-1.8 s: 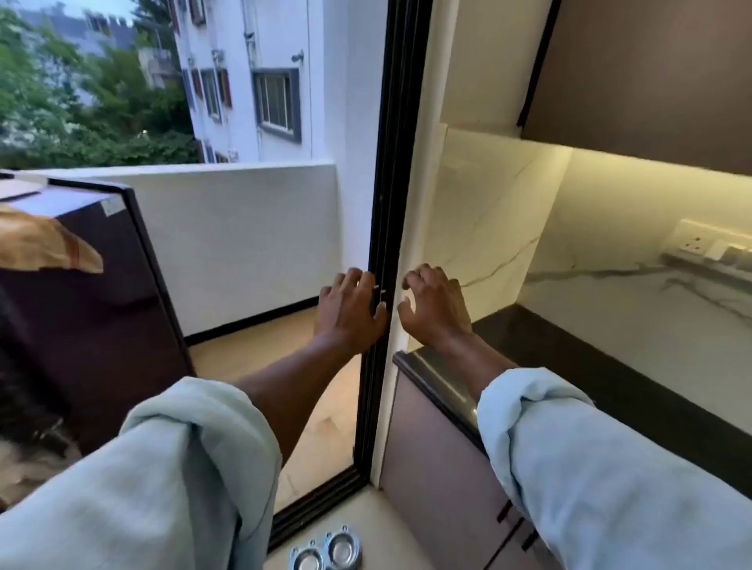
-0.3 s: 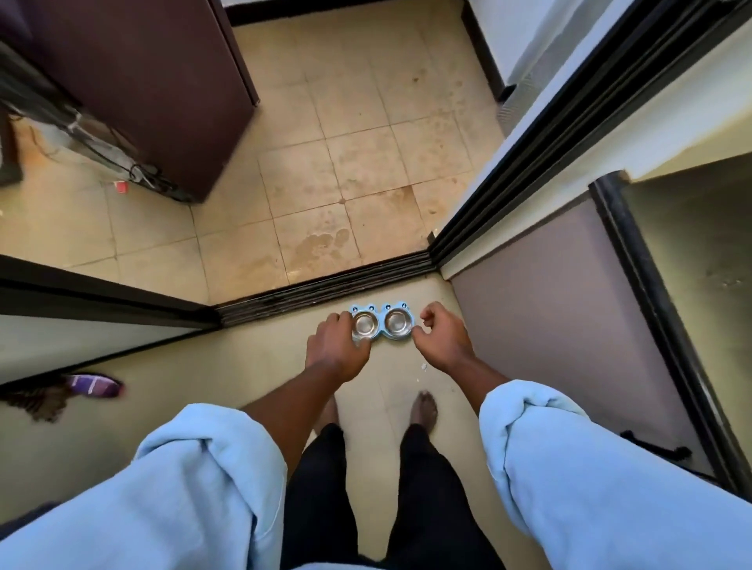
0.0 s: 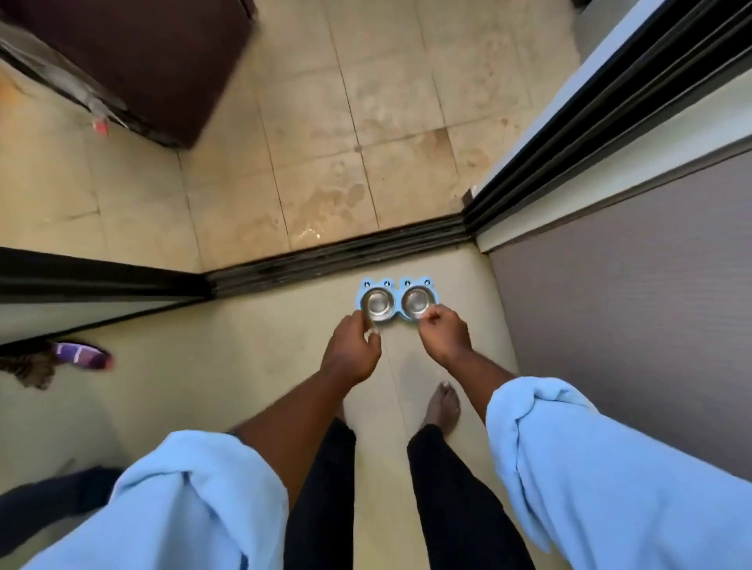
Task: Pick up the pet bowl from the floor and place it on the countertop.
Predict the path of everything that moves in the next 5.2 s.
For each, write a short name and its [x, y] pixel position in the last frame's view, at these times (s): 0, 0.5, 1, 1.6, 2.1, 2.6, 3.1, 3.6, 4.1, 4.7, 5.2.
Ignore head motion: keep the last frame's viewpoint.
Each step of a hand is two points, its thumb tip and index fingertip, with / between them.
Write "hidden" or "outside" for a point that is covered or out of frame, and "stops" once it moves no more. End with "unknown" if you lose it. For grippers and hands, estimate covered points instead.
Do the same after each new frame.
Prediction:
steel pet bowl: [377, 303] [377, 303] [378, 303] [376, 312] [370, 292] [359, 271] [388, 244] [704, 186] outside outside outside
steel pet bowl: [417, 302] [417, 302] [418, 302] [420, 311] [433, 291] [469, 281] [562, 354] outside outside outside outside
left hand: [373, 334]/[367, 333] [378, 321]/[375, 325] [373, 312]/[364, 323] [364, 319]/[363, 320] [350, 303]/[349, 298] [323, 284]/[327, 273] [319, 246]/[325, 250] [586, 158]/[581, 179] outside outside outside
right hand: [425, 323]/[420, 323] [422, 324]/[427, 327] [426, 312]/[431, 317] [434, 320]/[438, 315] [451, 300]/[456, 294] [499, 299]/[504, 285] [600, 380]/[616, 365] outside outside outside outside

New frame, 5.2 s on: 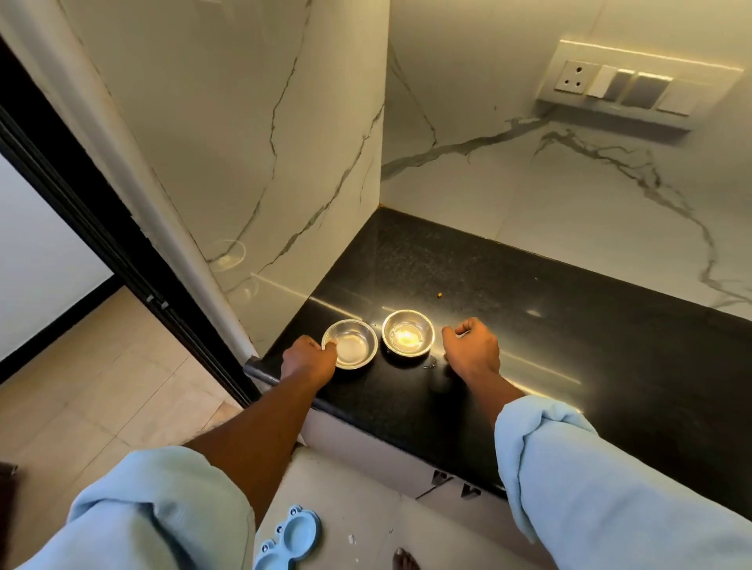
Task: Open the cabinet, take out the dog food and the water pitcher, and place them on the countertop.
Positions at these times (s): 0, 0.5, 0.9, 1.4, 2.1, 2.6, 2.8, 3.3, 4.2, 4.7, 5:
left hand: [332, 342]/[320, 353] [352, 311]/[336, 310] [490, 211]/[472, 156] [740, 9]/outside [682, 46]/outside [654, 109]/outside [702, 122]/outside outside outside outside outside
right hand: [448, 330]/[454, 336] [490, 310]/[495, 307] [635, 201]/[659, 172] outside outside outside outside unknown

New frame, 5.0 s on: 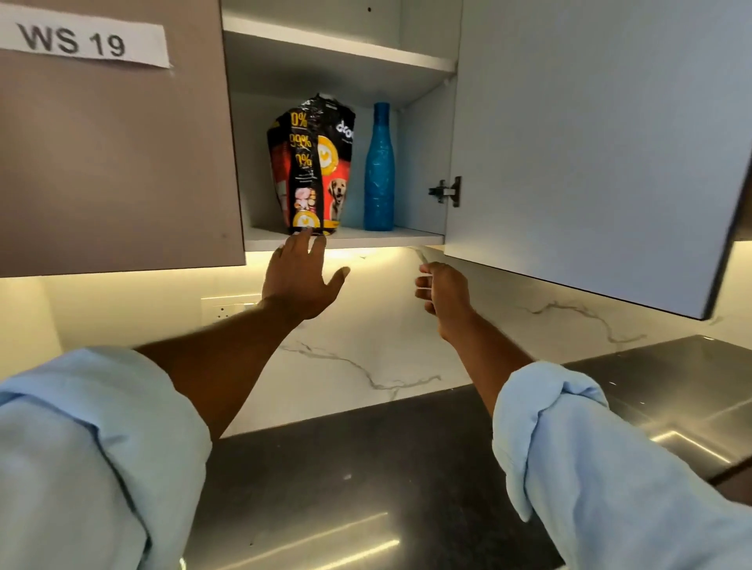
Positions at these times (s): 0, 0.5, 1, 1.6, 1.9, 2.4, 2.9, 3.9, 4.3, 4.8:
black and red dog food bag: [313, 167] [313, 167] [316, 166] [327, 163] [335, 158] [330, 164] [314, 302] [260, 501] [261, 499] [267, 495]
left hand: [347, 267]/[319, 237] [303, 212]/[284, 197] [344, 206]/[286, 188] [341, 213]/[311, 197] [334, 218]/[326, 203] [320, 220]/[322, 209] [296, 351]/[299, 331] [239, 554]/[232, 520] [229, 556]/[202, 501] [220, 431]/[216, 406]
right hand: [426, 268]/[418, 274] [340, 222]/[342, 224] [366, 204]/[356, 209] [367, 191]/[365, 198] [366, 170]/[356, 182] [347, 198]/[352, 189] [326, 344]/[336, 312] [276, 538]/[285, 488] [288, 528]/[294, 471] [321, 419]/[309, 403]

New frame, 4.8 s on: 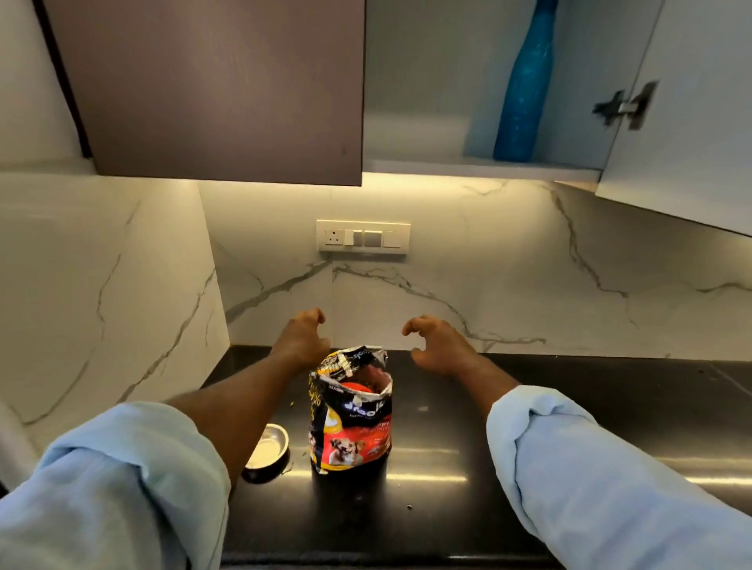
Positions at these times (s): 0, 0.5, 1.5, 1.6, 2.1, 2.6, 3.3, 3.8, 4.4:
blue plastic water bottle: [526, 85] [526, 85] [526, 85] [529, 80] [527, 80] [533, 74] [578, 79] [486, 264] [451, 373]
left hand: [323, 342]/[322, 320] [422, 216]/[410, 209] [489, 161]/[452, 156] [489, 161]/[452, 155] [493, 157]/[462, 142] [475, 158]/[461, 148] [483, 201]/[470, 172] [417, 327]/[407, 306] [410, 404]/[401, 367]
right hand: [415, 353]/[405, 336] [462, 209]/[467, 194] [499, 123]/[544, 118] [494, 121]/[550, 117] [487, 126]/[523, 127] [491, 128]/[524, 123] [523, 161]/[556, 140] [444, 321]/[479, 296] [422, 421]/[447, 394]

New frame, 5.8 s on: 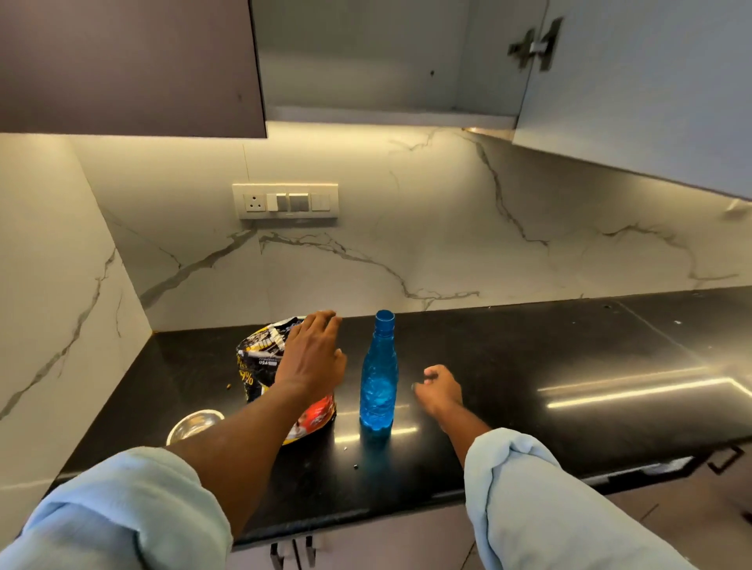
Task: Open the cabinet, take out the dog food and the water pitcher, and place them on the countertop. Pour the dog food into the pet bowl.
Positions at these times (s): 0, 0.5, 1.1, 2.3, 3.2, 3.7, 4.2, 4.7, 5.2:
brown cabinet door with instruction sheet: [646, 82] [646, 82] outside outside outside [362, 96] stops
black and red dog food bag: [286, 382] [286, 382] [286, 382] [286, 382] [286, 382] [286, 382] [279, 368] [274, 371] [273, 378]
left hand: [341, 349]/[339, 318] [371, 275]/[357, 234] [390, 258]/[373, 218] [330, 134]/[310, 196] [318, 122]/[320, 192] [268, 233]/[266, 262] [252, 331]/[248, 354] [258, 334]/[258, 354] [255, 342]/[258, 366]
right hand: [418, 391]/[424, 378] [604, 196]/[557, 182] [617, 173]/[586, 151] [427, 139]/[418, 155] [405, 129]/[416, 165] [286, 264]/[303, 271] [281, 369]/[286, 362] [288, 364]/[283, 362] [281, 370]/[286, 359]

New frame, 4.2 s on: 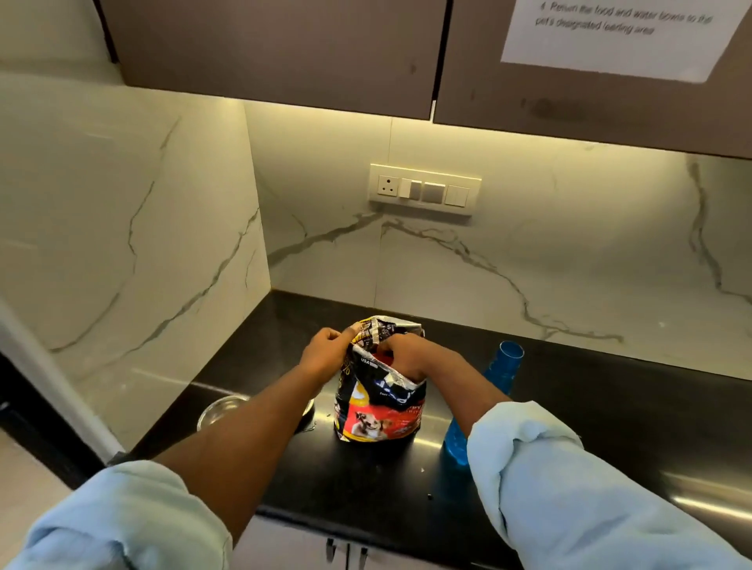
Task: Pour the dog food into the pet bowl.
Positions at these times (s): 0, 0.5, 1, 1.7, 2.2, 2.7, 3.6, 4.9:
red plastic scoop cup: [383, 356] [388, 356] [395, 373] [383, 364] [403, 346] [402, 308] [248, 368] [226, 394]
left hand: [357, 325]/[347, 347] [362, 331]/[356, 350] [358, 340]/[354, 364] [358, 345]/[360, 366] [353, 342]/[356, 365] [349, 333]/[339, 356] [194, 399]/[191, 409] [194, 432]/[196, 433]
right hand: [375, 373]/[380, 366] [383, 369]/[378, 364] [376, 377]/[383, 365] [374, 358]/[378, 361] [414, 313]/[413, 319] [424, 282]/[417, 297] [265, 338]/[260, 353] [207, 390]/[226, 370]

